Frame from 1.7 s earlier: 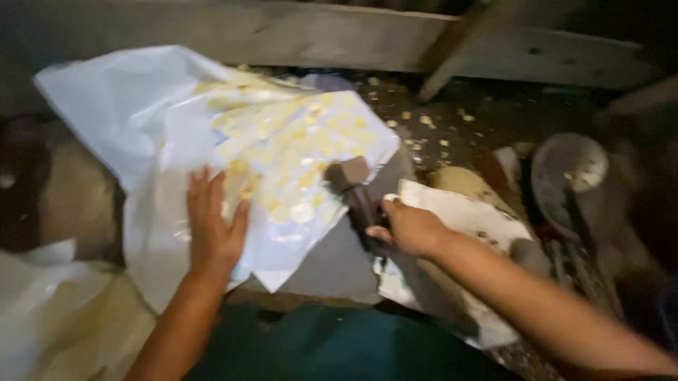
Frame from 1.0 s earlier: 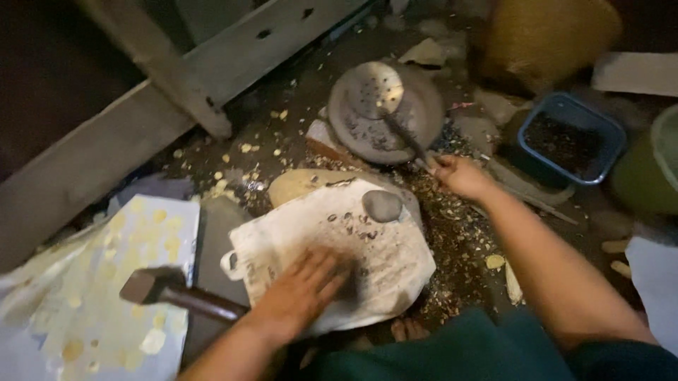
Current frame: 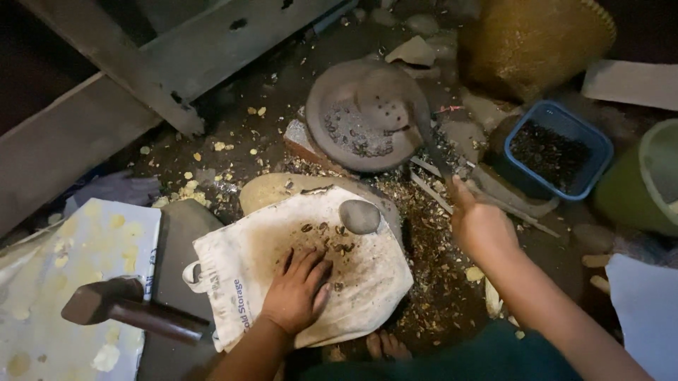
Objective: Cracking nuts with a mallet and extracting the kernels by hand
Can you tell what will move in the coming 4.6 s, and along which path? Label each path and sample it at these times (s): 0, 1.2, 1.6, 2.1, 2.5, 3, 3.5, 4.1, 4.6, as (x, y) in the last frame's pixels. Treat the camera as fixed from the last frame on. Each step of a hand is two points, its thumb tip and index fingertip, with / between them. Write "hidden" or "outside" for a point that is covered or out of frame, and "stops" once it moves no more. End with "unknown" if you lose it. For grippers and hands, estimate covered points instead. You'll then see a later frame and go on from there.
perforated metal ladle: (418, 132) (403, 139) (398, 147) (392, 148) (388, 151) (374, 151) (374, 149) (377, 149) (375, 155)
left hand: (330, 286)/(329, 262) (337, 302)/(347, 283) (334, 294)/(343, 278) (323, 277)/(332, 254) (310, 247)/(298, 218) (315, 260)/(315, 239) stops
right hand: (457, 214)/(454, 176) (454, 196)/(458, 184) (450, 200)/(444, 185) (454, 191)/(448, 178) (458, 191)/(449, 183) (454, 188)/(448, 184) (450, 192)/(450, 191) (452, 192)/(447, 187) (452, 193)/(444, 187)

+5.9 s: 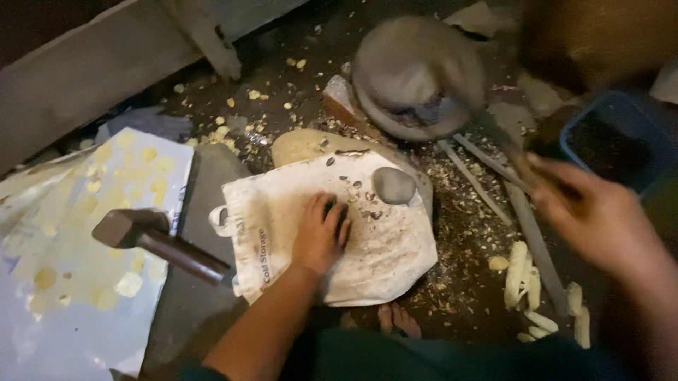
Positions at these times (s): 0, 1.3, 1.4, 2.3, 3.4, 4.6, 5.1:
perforated metal ladle: (471, 106) (446, 106) (438, 104) (424, 114) stops
round grey stone: (393, 185) (393, 185) (393, 185) (373, 205) (331, 219) (325, 206) (321, 218)
left hand: (350, 219)/(342, 201) (338, 225)/(332, 216) (338, 227)/(335, 218) (350, 228)/(342, 219) (320, 227)/(316, 209) (312, 228)/(314, 217) (311, 222)/(311, 207)
right hand: (540, 203)/(534, 164) (484, 172)/(491, 155) (473, 177)/(476, 156) (369, 221)/(368, 192) (334, 231)/(328, 203) (327, 217)/(322, 192) (325, 228)/(319, 201)

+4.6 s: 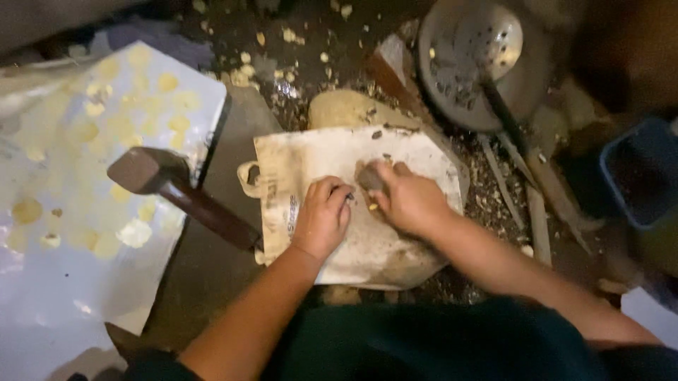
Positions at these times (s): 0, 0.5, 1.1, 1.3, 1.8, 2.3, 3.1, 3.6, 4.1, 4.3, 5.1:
round grey stone: (371, 178) (367, 191) (383, 177) (367, 181) (381, 185) (379, 167) (370, 161) (379, 169) (370, 161) (400, 161) (447, 181)
left hand: (350, 199)/(354, 188) (348, 192)/(352, 176) (359, 194)/(352, 181) (342, 196)/(344, 182) (358, 183)/(354, 178) (345, 189)/(353, 176) (339, 203)/(347, 197) (355, 174)/(356, 144) (365, 198)/(341, 162) (356, 194)/(342, 162) (373, 202)/(373, 193)
right hand: (375, 191)/(373, 163) (374, 203)/(370, 173) (382, 194)/(380, 162) (370, 194)/(366, 163) (384, 199)/(379, 168) (382, 182)/(385, 152) (369, 179)/(368, 150) (381, 187)/(380, 158) (371, 177)/(375, 151) (406, 182)/(405, 149) (406, 208)/(407, 197)

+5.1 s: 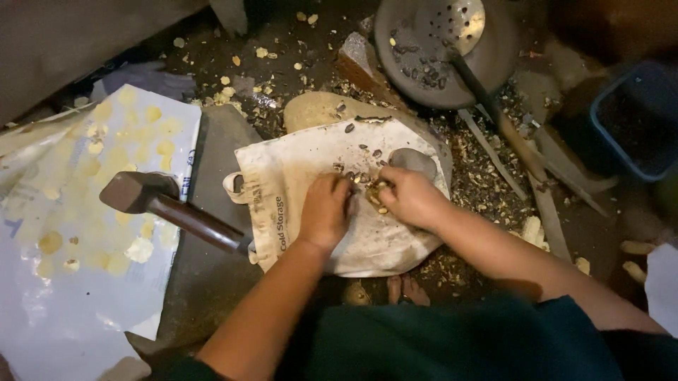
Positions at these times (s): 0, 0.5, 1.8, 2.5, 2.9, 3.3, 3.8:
handful of yellow nut kernels: (375, 197) (375, 197) hidden (332, 202) (332, 196) (340, 199) (349, 202)
left hand: (352, 197)/(351, 189) (323, 178)/(326, 171) (341, 182)/(346, 179) (330, 180)/(344, 179) (323, 175)/(340, 174) (347, 204)/(355, 190) (318, 165)/(321, 160)
right hand: (381, 198)/(382, 188) (381, 211)/(382, 207) (384, 212)/(384, 207) (359, 201)/(358, 188) (363, 191)/(356, 182) (372, 177)/(372, 169) (364, 213)/(363, 201)

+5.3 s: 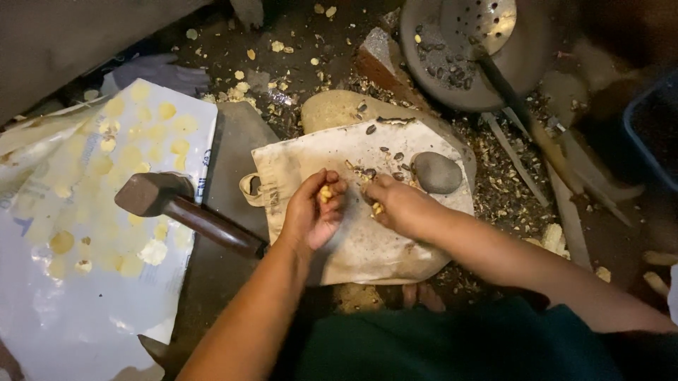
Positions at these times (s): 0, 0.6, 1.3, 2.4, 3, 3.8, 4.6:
mallet with dark wooden handle: (177, 207) (177, 207) (177, 207) (111, 267) (103, 279) (117, 310) (40, 311)
left hand: (325, 171)/(337, 176) (338, 183)/(351, 185) (176, 160)/(190, 157) (151, 291)/(148, 285) (107, 322)/(103, 315) (92, 313)/(88, 312) (103, 314)/(93, 315)
right hand: (381, 217)/(372, 199) (382, 213)/(373, 201) (320, 206)/(316, 193) (146, 286)/(154, 259) (134, 296)/(154, 263) (155, 319)/(173, 294) (84, 324)/(110, 297)

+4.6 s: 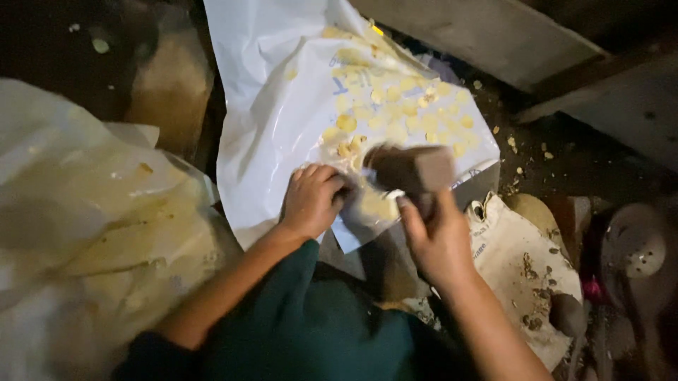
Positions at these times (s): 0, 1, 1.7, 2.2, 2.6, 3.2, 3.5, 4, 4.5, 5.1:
mallet with dark wooden handle: (415, 183) (373, 170) (414, 186) (361, 168) (336, 162) (413, 152) (327, 182) (342, 186) (545, 292) (560, 330)
white plastic sheet with flattened yellow chips: (328, 116) (328, 116) (328, 116) (328, 116) (328, 116) (328, 116) (331, 123) (334, 125) (305, 118) (359, 162)
left hand: (349, 198)/(343, 192) (324, 177)/(323, 170) (320, 195)/(316, 164) (303, 184)/(309, 173) (300, 182)/(301, 173) (307, 190)/(303, 159) (273, 186)/(272, 163) (277, 188)/(281, 165) (242, 162)/(225, 173) (345, 278)/(346, 269)
right hand: (397, 208)/(422, 209) (379, 199)/(393, 185) (384, 203)/(389, 205) (361, 197)/(378, 184) (347, 185)/(360, 179) (378, 183)/(388, 178) (330, 211)/(347, 200) (338, 212)/(354, 197) (525, 283)/(516, 295) (452, 266)/(453, 273)

